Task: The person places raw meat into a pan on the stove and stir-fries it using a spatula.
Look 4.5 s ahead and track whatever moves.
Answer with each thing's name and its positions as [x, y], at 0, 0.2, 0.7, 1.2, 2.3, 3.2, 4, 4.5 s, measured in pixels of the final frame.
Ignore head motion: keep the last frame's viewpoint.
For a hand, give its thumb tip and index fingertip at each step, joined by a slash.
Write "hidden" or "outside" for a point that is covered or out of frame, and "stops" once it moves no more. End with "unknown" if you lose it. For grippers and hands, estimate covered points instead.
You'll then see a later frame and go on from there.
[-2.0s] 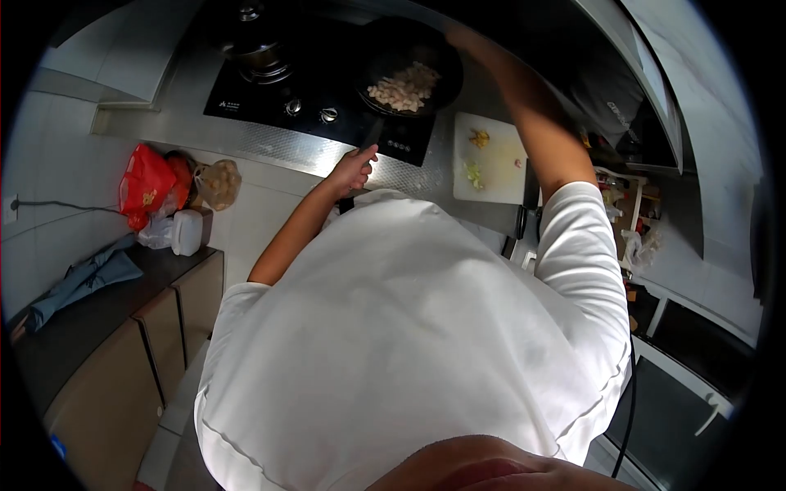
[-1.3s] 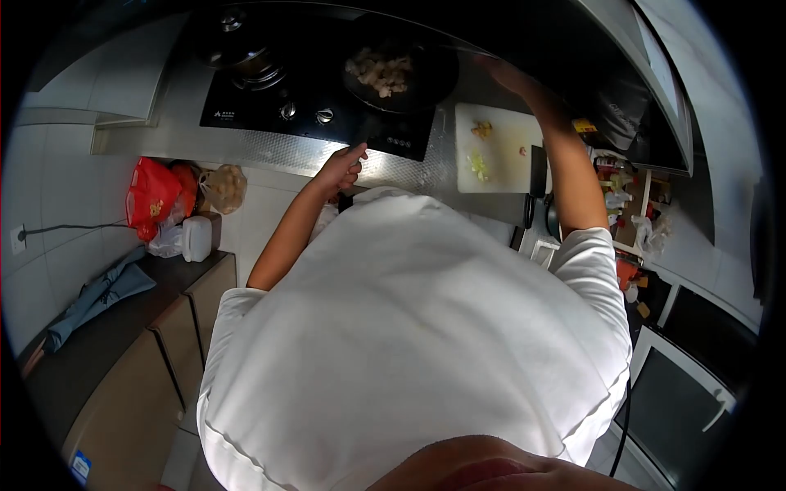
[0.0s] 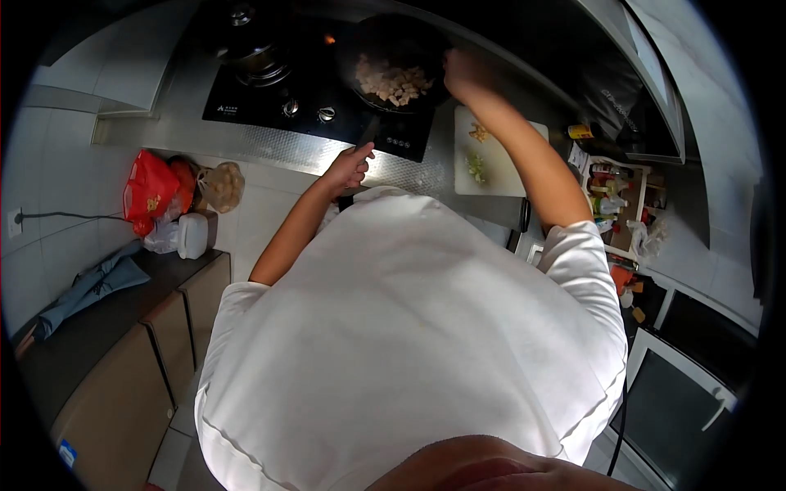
metal spatula: [430, 59] [432, 54] [438, 83] [442, 59] [449, 87] [452, 91] [423, 76] [427, 58]
right hand: [447, 65]/[446, 63] [458, 26]/[459, 22] [469, 76]/[468, 83] [458, 62]/[457, 50] [477, 105]/[473, 87] [481, 113]/[479, 93] [443, 93]/[439, 75] [441, 73]/[435, 58]

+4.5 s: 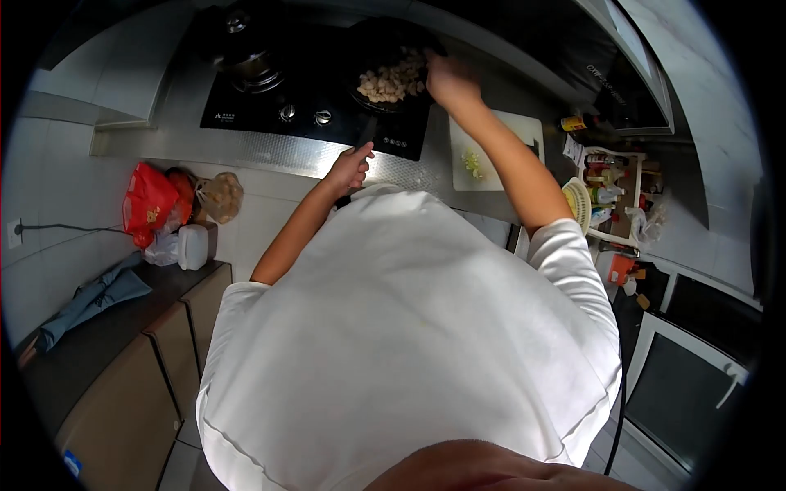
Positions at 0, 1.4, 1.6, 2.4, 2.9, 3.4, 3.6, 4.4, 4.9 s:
metal spatula: [420, 56] [457, 70] [428, 82] [422, 72] [426, 59] [435, 89] [427, 68] [425, 76] [428, 66]
meat pieces: [392, 79] [384, 74] [375, 74] [383, 84] [386, 70] [383, 69] [379, 63] [383, 86] [384, 57]
right hand: [435, 70]/[428, 56] [483, 59]/[490, 63] [455, 81]/[457, 93] [443, 81]/[434, 70] [447, 77]/[445, 63] [460, 95]/[453, 82] [447, 86]/[445, 72] [460, 92]/[448, 75] [445, 82]/[444, 65]

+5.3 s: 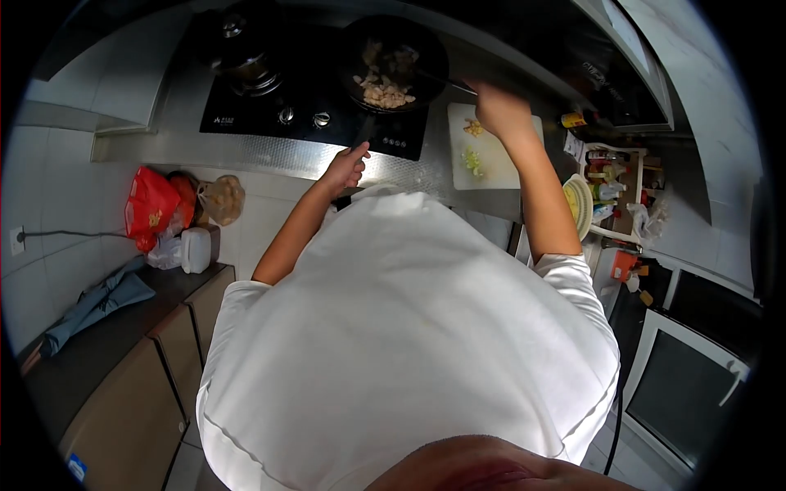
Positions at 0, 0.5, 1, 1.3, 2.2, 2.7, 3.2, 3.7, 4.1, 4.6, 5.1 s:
metal spatula: [440, 80] [423, 64] [406, 53] [405, 44] [440, 62] [416, 87] [409, 98] [404, 97] [407, 89] [410, 82] [395, 87]
right hand: [476, 96]/[464, 77] [440, 66]/[440, 56] [419, 45]/[425, 44] [422, 17]/[429, 16] [462, 71]/[462, 60] [448, 104]/[445, 105] [427, 120]/[432, 122] [420, 119]/[427, 123] [439, 114]/[441, 111] [430, 105]/[437, 106] [411, 111]/[417, 116]

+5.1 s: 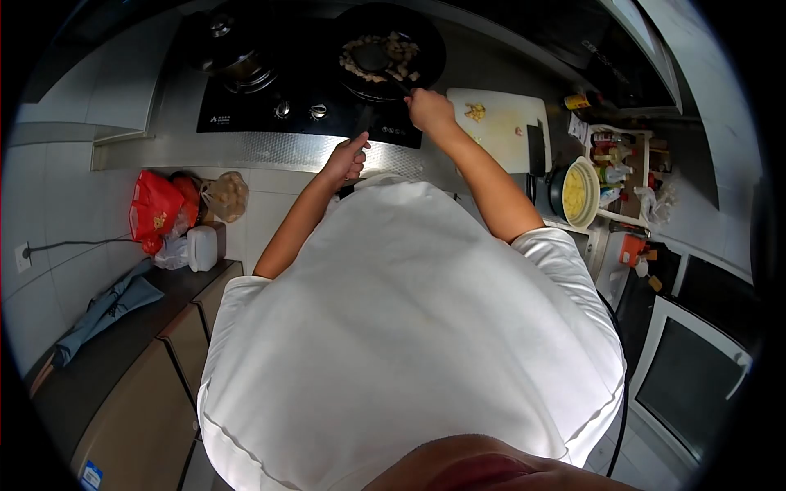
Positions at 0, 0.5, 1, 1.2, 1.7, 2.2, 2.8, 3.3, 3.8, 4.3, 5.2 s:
metal spatula: [391, 75] [398, 75] [415, 75] [414, 74] [419, 80] [411, 83] [383, 65] [385, 68] [409, 63] [413, 61] [427, 70]
right hand: [408, 98]/[415, 104] [416, 96]/[428, 102] [437, 111]/[438, 109] [441, 118]/[439, 113] [440, 105]/[450, 109] [438, 112]/[444, 107] [406, 90]/[412, 91] [411, 93]/[412, 94] [429, 84]/[430, 85] [432, 80]/[438, 82] [447, 95]/[458, 98]

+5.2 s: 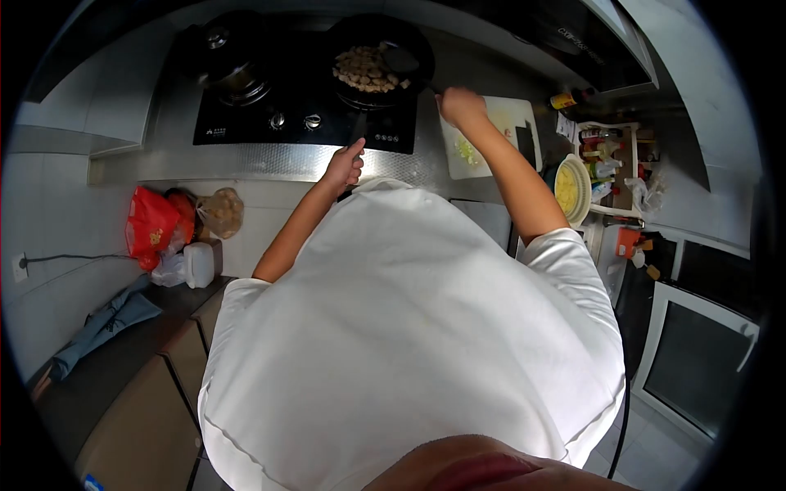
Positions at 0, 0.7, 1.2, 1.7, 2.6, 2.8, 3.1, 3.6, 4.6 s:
metal spatula: [418, 76] [411, 87] [396, 87] [404, 82] [403, 55] [416, 44] [404, 43] [385, 39] [423, 36]
right hand: [439, 99]/[449, 102] [432, 108]/[440, 112] [416, 105]/[426, 108] [432, 94]/[443, 95] [428, 55]/[430, 57] [439, 46]/[440, 43] [420, 34]/[420, 29] [388, 12]/[388, 8] [456, 37]/[463, 32]

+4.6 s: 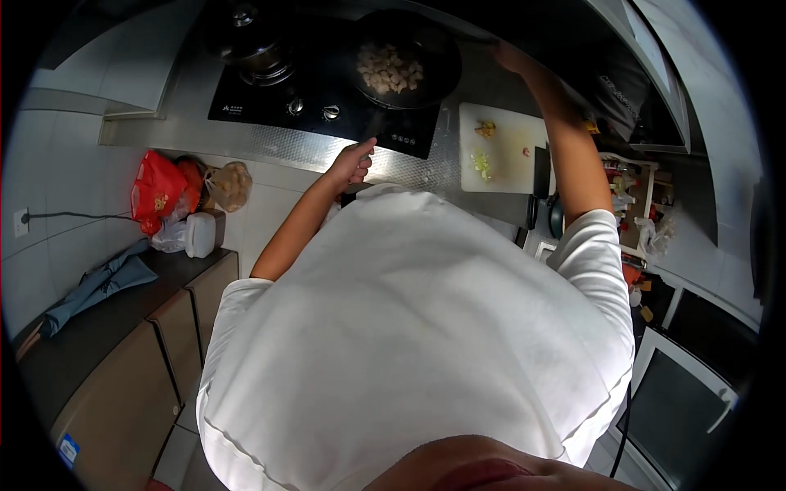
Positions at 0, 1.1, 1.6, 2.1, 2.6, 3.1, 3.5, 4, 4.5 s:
metal spatula: [454, 43] [444, 79] [424, 70] [447, 78] [446, 74] [432, 58] [446, 81] [443, 58] [431, 86]
meat pieces: [388, 69] [394, 85] [393, 67] [390, 68] [394, 67] [395, 76] [396, 80] [394, 58] [393, 74]
right hand: [488, 49]/[496, 45] [487, 88]/[469, 71] [446, 96]/[437, 78] [478, 99]/[469, 83] [476, 107]/[468, 83] [454, 79]/[446, 58] [490, 99]/[470, 76] [460, 85]/[458, 66] [463, 107]/[452, 87]

